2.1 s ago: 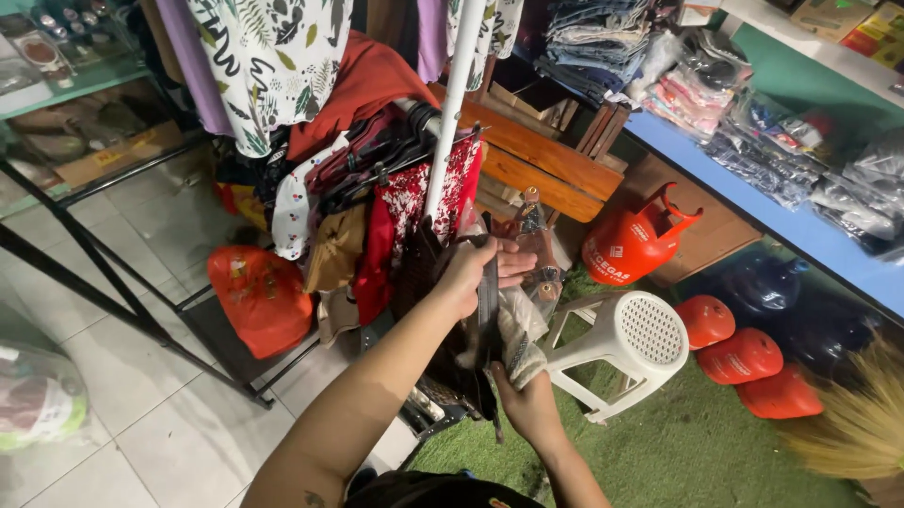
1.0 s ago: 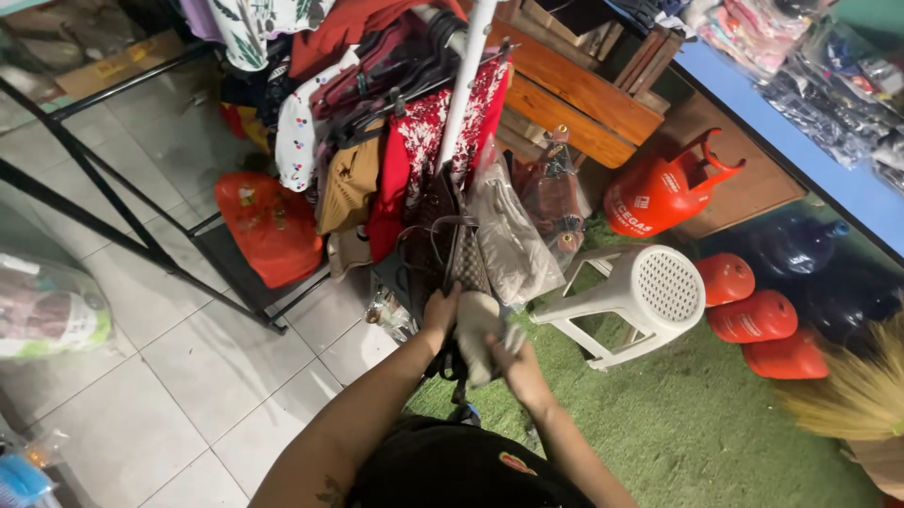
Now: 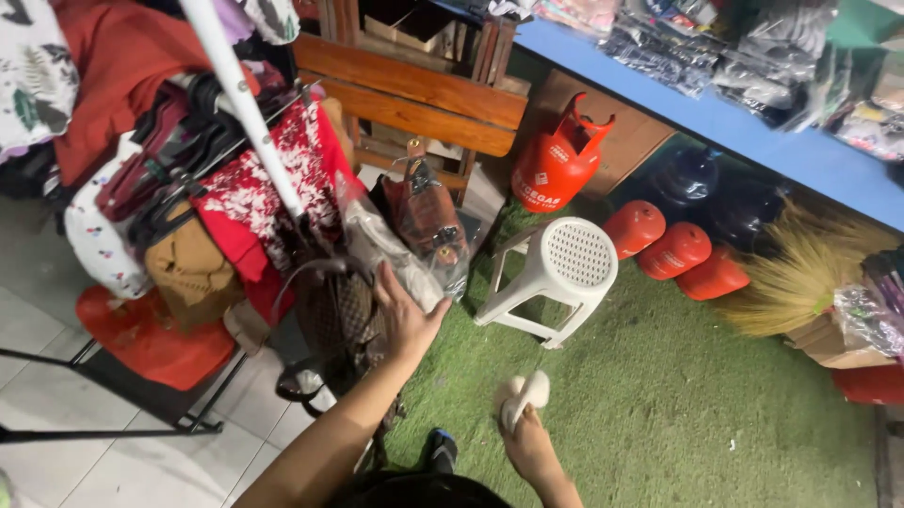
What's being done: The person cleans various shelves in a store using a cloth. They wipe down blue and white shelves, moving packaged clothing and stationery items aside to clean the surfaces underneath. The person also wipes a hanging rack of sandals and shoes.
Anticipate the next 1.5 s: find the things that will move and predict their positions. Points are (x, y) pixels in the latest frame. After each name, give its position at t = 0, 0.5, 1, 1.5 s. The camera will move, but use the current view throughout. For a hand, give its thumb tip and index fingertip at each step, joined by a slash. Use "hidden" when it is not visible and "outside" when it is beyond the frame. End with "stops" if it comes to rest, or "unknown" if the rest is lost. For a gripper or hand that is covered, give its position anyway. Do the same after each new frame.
grey-beige cleaning cloth: (523, 398) (496, 379) (400, 282) (473, 394)
cream bag wrapped in clear plastic: (391, 254) (378, 249) (379, 232) (375, 241)
left hand: (448, 294)/(380, 261) (391, 274)/(367, 266) (371, 284)/(373, 268) (384, 276)/(362, 270)
right hand: (502, 422)/(508, 405) (484, 410)/(487, 380) (386, 299)/(388, 277) (495, 408)/(487, 419)

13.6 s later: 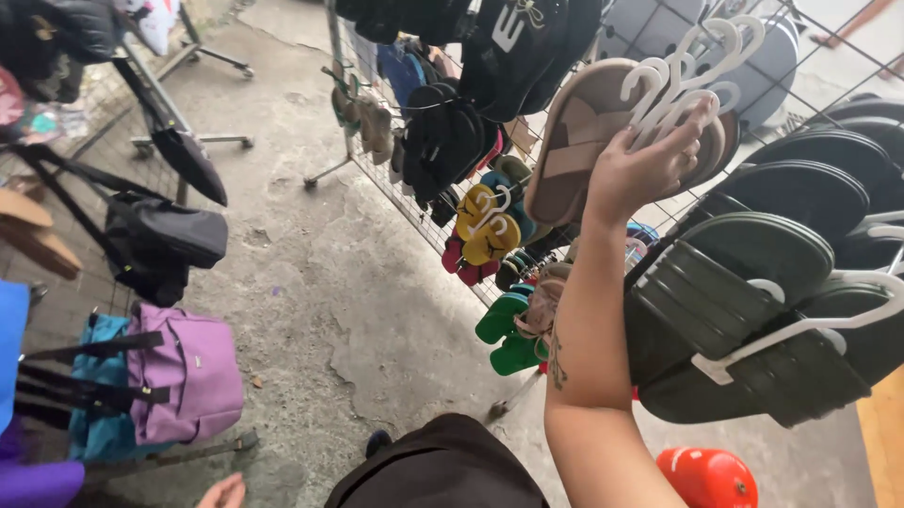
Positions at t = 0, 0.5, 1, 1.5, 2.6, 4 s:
bunch of white plastic sandal hangers: (664, 102) (547, 94) (456, 312) (377, 345) outside hidden
pair of tan cross-strap slides: (593, 141) (593, 141) (577, 182) (479, 223) (625, 270) hidden
right hand: (635, 130)/(711, 99) (533, 148)/(616, 93) (481, 318)/(508, 291) (413, 332)/(459, 283) outside unknown

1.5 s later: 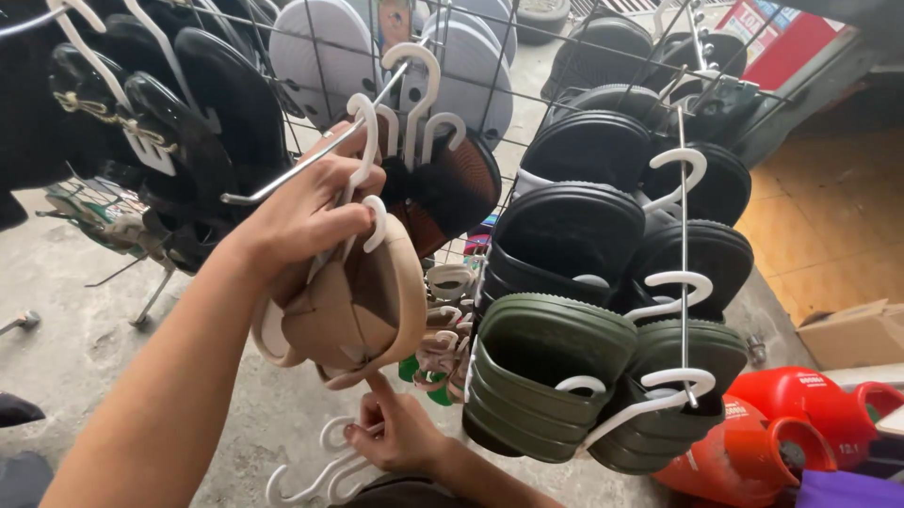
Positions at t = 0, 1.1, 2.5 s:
bunch of white plastic sandal hangers: (325, 466) outside hidden
pair of tan cross-strap slides: (346, 299) (500, 249) hidden
left hand: (367, 224)/(350, 209) outside unknown
right hand: (354, 425)/(368, 350) outside unknown

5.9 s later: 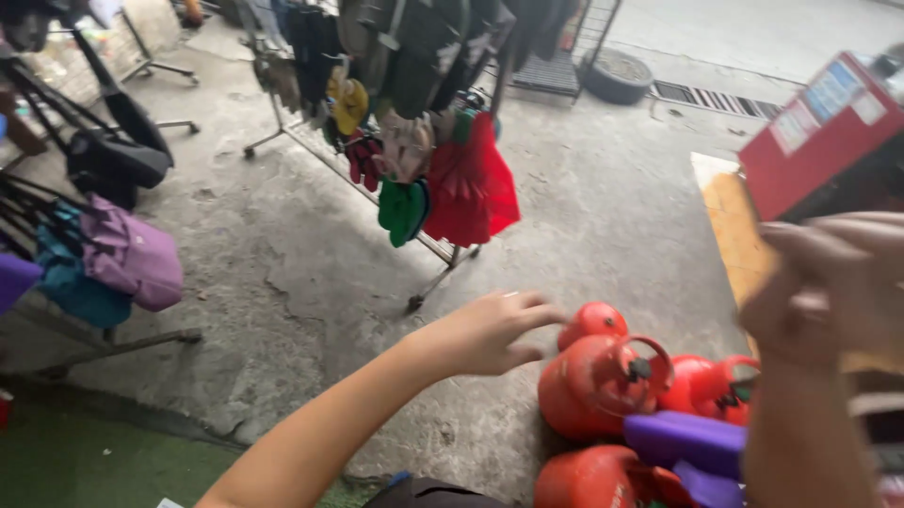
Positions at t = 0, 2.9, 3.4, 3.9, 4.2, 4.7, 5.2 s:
red fabric bag: (470, 183) (418, 250) (416, 271) stops

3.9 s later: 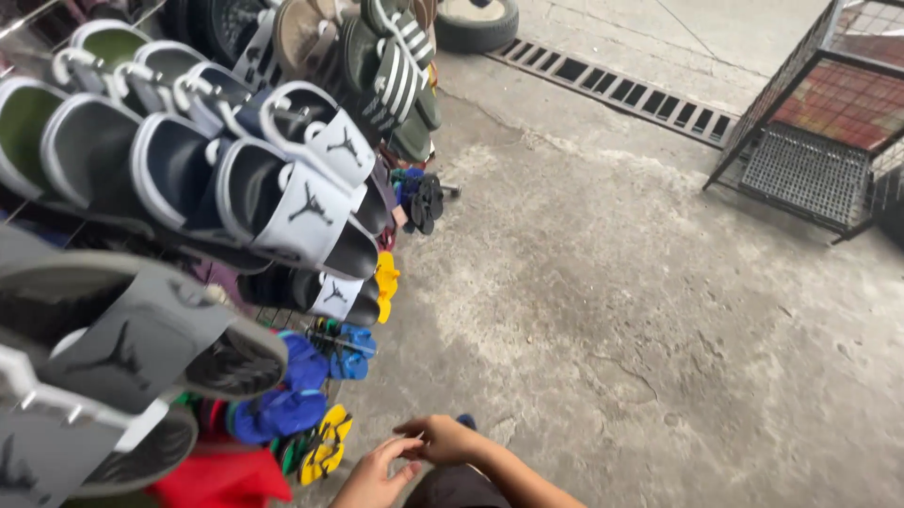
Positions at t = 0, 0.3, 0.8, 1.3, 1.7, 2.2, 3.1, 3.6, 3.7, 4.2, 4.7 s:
pair of olive slides with white stripes: (393, 78) (393, 78) (393, 78) outside (359, 45) (358, 58) (438, 2) (437, 21) (437, 26) (425, 41) (419, 48)
left hand: (418, 466)/(419, 443) (475, 372)/(461, 368) (454, 292)/(436, 269) (455, 298)/(434, 294) (474, 298)/(454, 289) (483, 290)/(465, 285) (501, 288)/(483, 287) (512, 284)/(491, 286) (515, 286)/(496, 287) (522, 304)/(499, 304) (518, 314)/(497, 317)
right hand: (413, 456)/(395, 428) (446, 376)/(424, 352) (439, 261)/(428, 254) (399, 150)/(395, 135) (371, 153)/(366, 140) (370, 148)/(362, 140) (397, 96)/(396, 100) (420, 23)/(418, 33) (419, 23)/(414, 34) (397, 71)/(391, 81) (377, 136)/(381, 149)

